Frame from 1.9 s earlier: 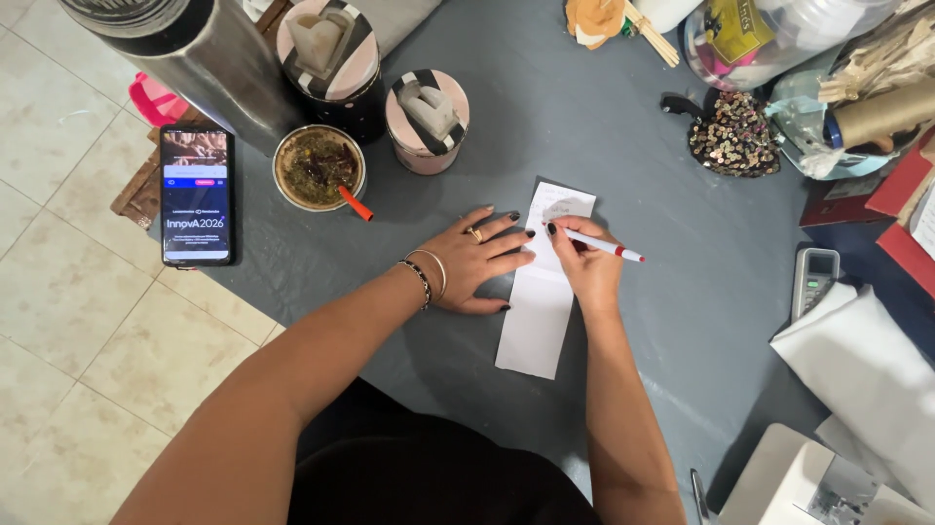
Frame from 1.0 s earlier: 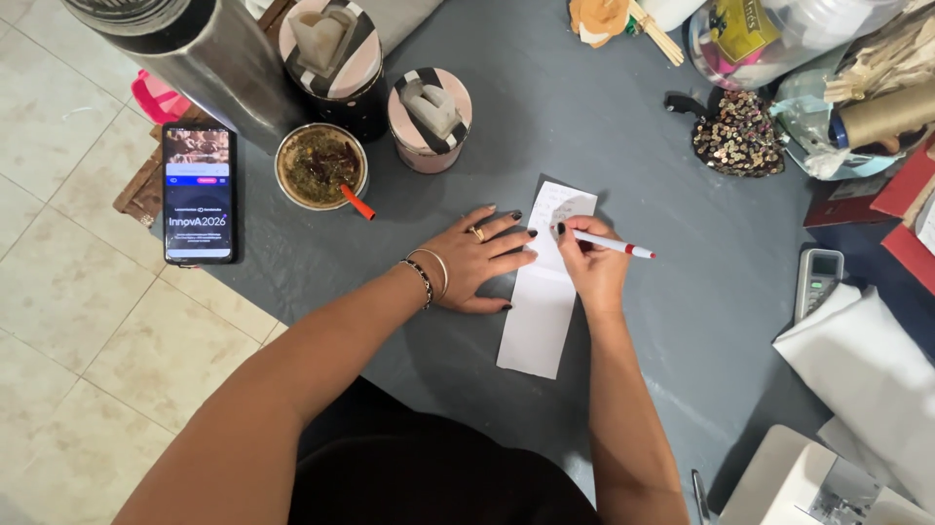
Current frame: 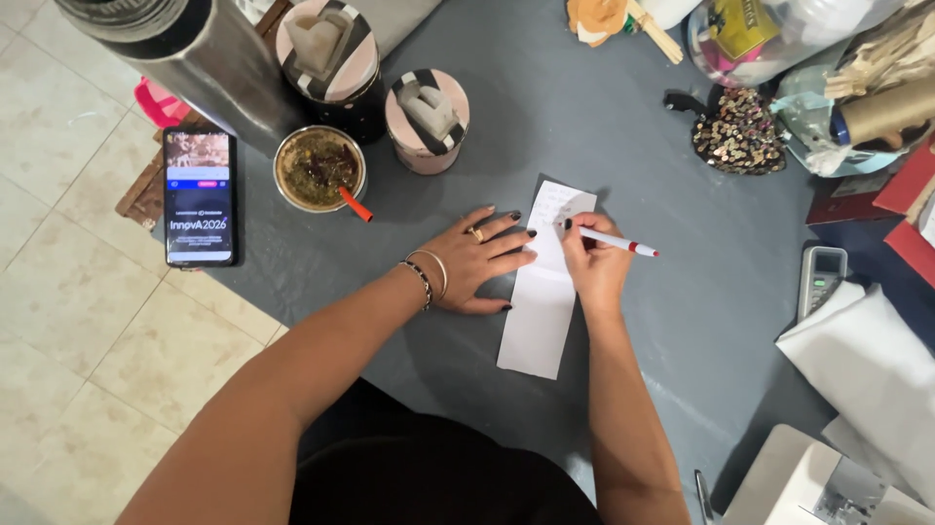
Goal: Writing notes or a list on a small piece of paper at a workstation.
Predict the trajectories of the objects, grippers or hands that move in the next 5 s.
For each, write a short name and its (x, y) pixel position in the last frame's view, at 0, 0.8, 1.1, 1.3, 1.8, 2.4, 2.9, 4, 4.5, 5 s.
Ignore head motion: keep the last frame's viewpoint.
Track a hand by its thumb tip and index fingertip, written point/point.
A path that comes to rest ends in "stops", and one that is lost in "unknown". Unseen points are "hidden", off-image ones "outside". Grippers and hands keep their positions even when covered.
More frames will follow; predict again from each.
white note paper: (546, 279) (530, 287) (517, 324) (468, 340) (58, 316) outside outside stops
white and red pen: (611, 241) (576, 301) (581, 346) (514, 371) (180, 345) (496, 367) (587, 99) outside outside outside
left hand: (506, 307)/(529, 258) (506, 308)/(535, 258) (504, 303)/(522, 287) (446, 330)/(455, 322) (78, 298)/(87, 305) outside (311, 11)/(324, 12) (312, 22)/(326, 23) (320, 31)/(322, 26) (109, 31)/outside
right hand: (571, 226)/(570, 226) (552, 289)/(587, 281) (553, 315)/(575, 313) (470, 349)/(492, 335) (102, 323)/(110, 332) (467, 317)/(458, 298) (535, 130)/(545, 111) (402, 4)/outside outside (549, 189)/(554, 176)

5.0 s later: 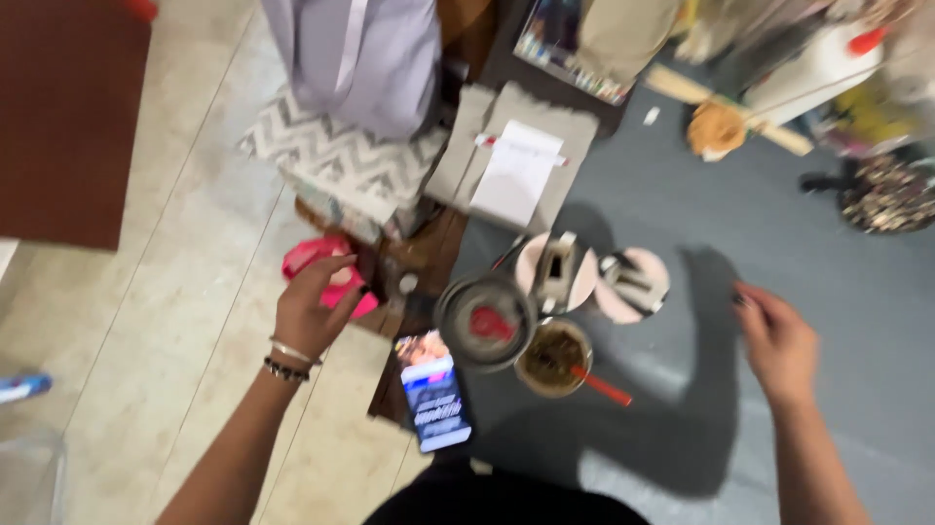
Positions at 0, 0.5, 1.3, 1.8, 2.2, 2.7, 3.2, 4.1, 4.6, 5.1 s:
white note paper: (517, 174) (517, 174) (517, 176) (515, 182) (356, 144) (705, 412) (674, 396) stops
white and red pen: (523, 150) (523, 150) (548, 117) outside outside outside (736, 454) stops
left hand: (362, 288)/(355, 262) (368, 367)/(361, 324) (478, 203)/(485, 197) (486, 218)/(494, 198) (322, 176)/(331, 172) (720, 490)/(709, 493) (676, 462)/(675, 463) (667, 462)/(674, 458) stops
right hand: (740, 306)/(736, 290) (756, 424)/(763, 405) (582, 148)/(573, 125) (868, 510)/(863, 501) outside (864, 470)/(873, 458) (685, 438)/(687, 435) (683, 439)/(687, 437) (688, 435)/(692, 434) (689, 434)/(692, 432)

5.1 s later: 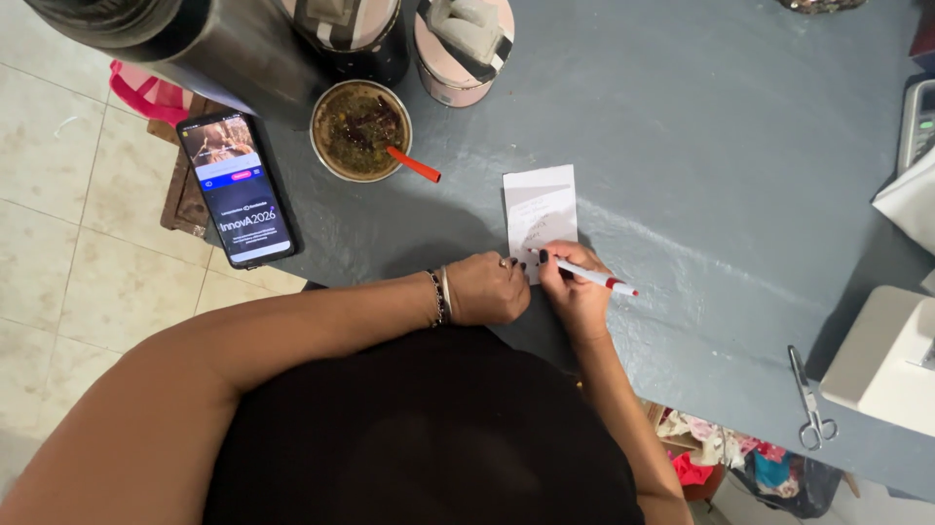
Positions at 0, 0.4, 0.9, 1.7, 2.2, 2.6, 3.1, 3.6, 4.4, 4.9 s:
white and red pen: (587, 273) (600, 278) (592, 276) (596, 278) (593, 275) (596, 276) (601, 275) (602, 276) (613, 270) (602, 266)
left hand: (515, 286)/(524, 282) (515, 285)/(523, 282) (528, 290)/(534, 287) (528, 289)/(536, 285) (529, 289)/(533, 285) (531, 290)/(536, 283) (531, 291)/(532, 285) (532, 290)/(533, 285) (531, 288)/(529, 283) (534, 263)/(538, 260)
right hand: (542, 254)/(545, 252) (553, 255)/(559, 247) (546, 257)/(549, 255) (548, 254)/(552, 252) (551, 253)/(556, 251) (553, 251)/(557, 249) (558, 249)/(563, 248) (559, 249)/(564, 249) (576, 244)/(577, 245) (554, 241)/(558, 238)

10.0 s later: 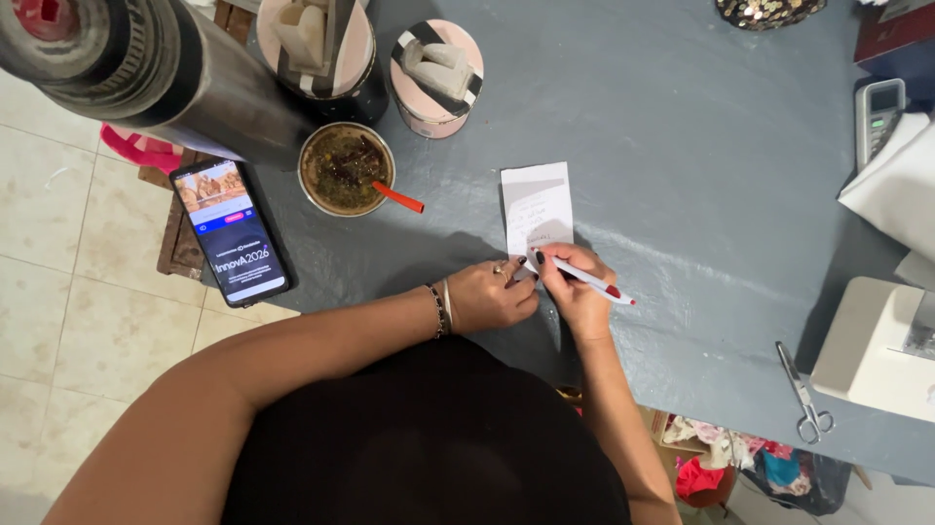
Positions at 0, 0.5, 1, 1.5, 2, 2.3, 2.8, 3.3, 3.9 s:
left hand: (529, 282)/(538, 288) (527, 281)/(538, 288) (521, 276)/(538, 287) (525, 282)/(538, 288) (525, 301)/(532, 291) (524, 298)/(532, 293) (525, 298)/(529, 293) (531, 301)/(535, 295) (535, 296)/(541, 293)

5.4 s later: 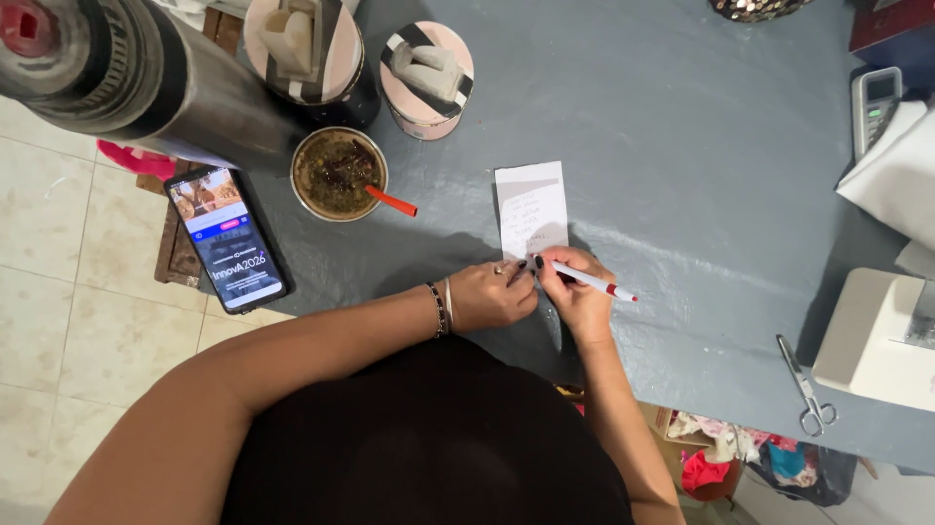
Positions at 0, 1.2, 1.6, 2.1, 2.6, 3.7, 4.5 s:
white and red pen: (586, 279) (594, 275) (606, 279) (598, 273) (600, 272) (607, 274) (610, 275)
right hand: (544, 257)/(548, 255) (548, 256)/(552, 254) (557, 254)/(561, 252) (554, 254)/(559, 253) (555, 253)/(560, 251) (564, 250)/(568, 250) (569, 244)/(574, 246)

